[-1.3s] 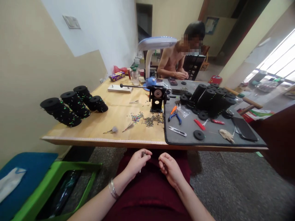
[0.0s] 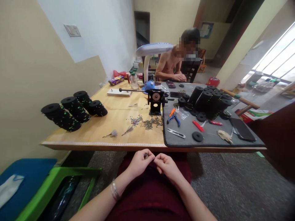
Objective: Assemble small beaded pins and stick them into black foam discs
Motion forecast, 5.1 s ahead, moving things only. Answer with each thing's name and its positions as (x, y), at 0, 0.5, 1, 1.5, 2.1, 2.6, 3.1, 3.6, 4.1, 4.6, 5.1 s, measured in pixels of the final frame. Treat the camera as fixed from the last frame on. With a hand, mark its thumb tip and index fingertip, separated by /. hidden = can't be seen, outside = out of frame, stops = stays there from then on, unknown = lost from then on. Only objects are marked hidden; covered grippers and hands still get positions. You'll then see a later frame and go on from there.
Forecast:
bundle of thin wire pins with white stem: (146, 157) hidden hidden hidden hidden (140, 137) stops
left hand: (155, 156)/(153, 161) (148, 142)/(149, 141) (148, 133)/(147, 129) (155, 126)/(157, 127) (159, 126)/(159, 128) (159, 152)/(157, 152) (154, 154)/(155, 155) stops
right hand: (154, 159)/(157, 163) (161, 155)/(162, 159) (162, 156)/(164, 160) (163, 156)/(164, 161) (166, 154)/(167, 159) (161, 160)/(162, 165) (155, 160)/(159, 165) stops

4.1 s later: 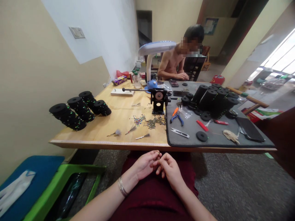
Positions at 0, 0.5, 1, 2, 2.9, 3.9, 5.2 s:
left hand: (158, 154)/(159, 154) (158, 154)/(159, 154) (159, 153)/(159, 155) (159, 154)/(160, 155) (158, 153)/(159, 154) (160, 156)/(161, 157) (161, 146)/(157, 149)

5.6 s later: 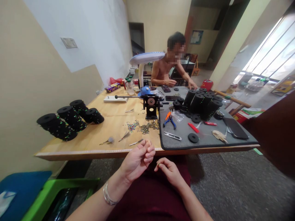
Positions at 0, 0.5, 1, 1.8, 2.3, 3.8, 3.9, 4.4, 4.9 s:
bundle of thin wire pins with white stem: (136, 142) (136, 142) (136, 142) (139, 142) (148, 168) (149, 166) stops
left hand: (150, 144)/(147, 148) (158, 156)/(157, 161) (151, 157)/(151, 162) (137, 143)/(138, 145) (152, 164)/(148, 164) (153, 161)/(151, 163) stops
right hand: (159, 164)/(157, 166) (158, 161)/(154, 164) (152, 161)/(155, 166) (158, 158)/(159, 163) (155, 159)/(157, 164) stops

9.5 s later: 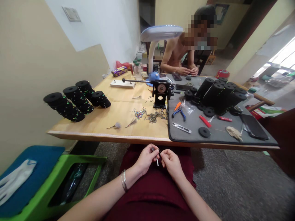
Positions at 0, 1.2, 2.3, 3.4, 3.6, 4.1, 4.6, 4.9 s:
bundle of thin wire pins with white stem: (157, 158) (154, 161) (154, 161) (151, 157) (151, 157) (145, 159) stops
left hand: (160, 150)/(157, 150) (159, 154)/(157, 153) (162, 156)/(159, 151) (160, 151)/(160, 152) (159, 149)/(158, 149) (156, 153)/(156, 150) (160, 150)/(158, 153) (160, 155)/(160, 149)
right hand: (161, 152)/(162, 157) (159, 155)/(161, 161) (162, 151)/(163, 155) (160, 156)/(162, 159) (162, 159)/(163, 160) (166, 154)/(166, 156) (164, 156)/(165, 158) (164, 156)/(165, 158)

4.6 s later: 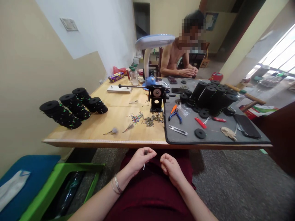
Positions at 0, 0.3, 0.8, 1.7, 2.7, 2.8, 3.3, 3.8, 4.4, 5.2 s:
bundle of thin wire pins with white stem: (145, 163) (144, 165) (144, 160) (154, 164) (153, 167) (153, 167) (156, 165) stops
left hand: (157, 153)/(156, 156) (157, 158)/(158, 153) (156, 155)/(155, 158) (158, 159)/(153, 155) (158, 161)/(154, 160) (159, 161)/(154, 161) (160, 159)/(157, 159) stops

